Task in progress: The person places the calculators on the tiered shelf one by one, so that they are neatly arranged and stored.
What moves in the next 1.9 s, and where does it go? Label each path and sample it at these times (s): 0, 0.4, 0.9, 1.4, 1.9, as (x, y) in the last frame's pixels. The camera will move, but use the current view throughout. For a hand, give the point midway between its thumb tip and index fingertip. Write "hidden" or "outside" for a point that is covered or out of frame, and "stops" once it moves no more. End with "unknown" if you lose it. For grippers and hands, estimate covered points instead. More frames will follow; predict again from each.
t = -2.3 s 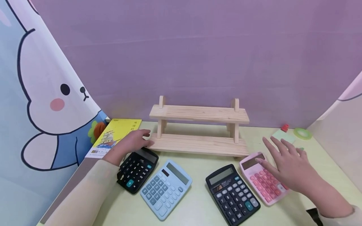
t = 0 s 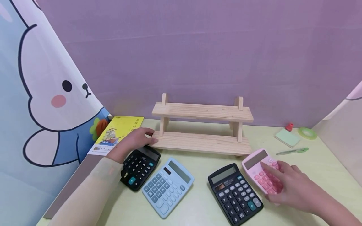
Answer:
pink calculator: (265, 175) (255, 155) (230, 127) (199, 109) (181, 103)
right hand: (263, 180) (251, 162) (226, 134) (195, 113) (175, 106)

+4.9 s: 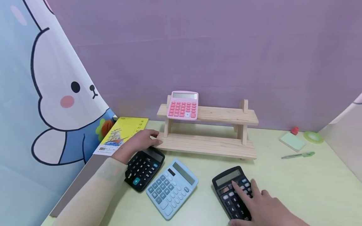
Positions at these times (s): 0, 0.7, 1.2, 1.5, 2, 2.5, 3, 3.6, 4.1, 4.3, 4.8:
black calculator with gray and black keys: (239, 196) (237, 192) (237, 173) (237, 150) (233, 119) (228, 111) stops
right hand: (230, 200) (229, 199) (230, 179) (231, 154) (227, 121) (221, 112) (222, 111) (242, 103) (262, 119) (255, 136) (250, 144)

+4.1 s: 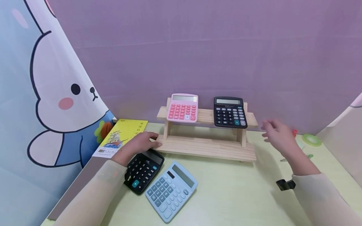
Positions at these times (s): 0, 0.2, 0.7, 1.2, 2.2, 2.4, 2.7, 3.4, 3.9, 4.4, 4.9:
black calculator with black and teal keys: (144, 171) (144, 171) (144, 171) (144, 171) (144, 170) (144, 170) (144, 170) (150, 161) (188, 147) (214, 142) (222, 142)
left hand: (160, 140) (160, 140) (160, 139) (152, 158) (146, 175) (146, 175) (147, 176) (153, 169) (191, 153) (220, 146) (229, 145)
right hand: (261, 121) (254, 138) (249, 147) stops

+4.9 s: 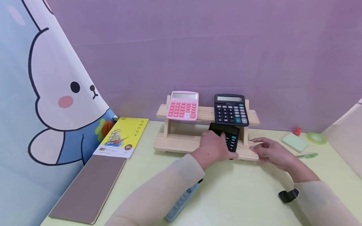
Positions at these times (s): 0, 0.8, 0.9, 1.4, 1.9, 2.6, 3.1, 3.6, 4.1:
light blue calculator: (176, 191) (176, 191) (176, 191) (176, 191) (176, 191) (176, 190) (181, 184) (182, 154) (182, 141)
left hand: (230, 144) (237, 147) (237, 147) (230, 147) (194, 176) (180, 198) (184, 195) (185, 161) (186, 146)

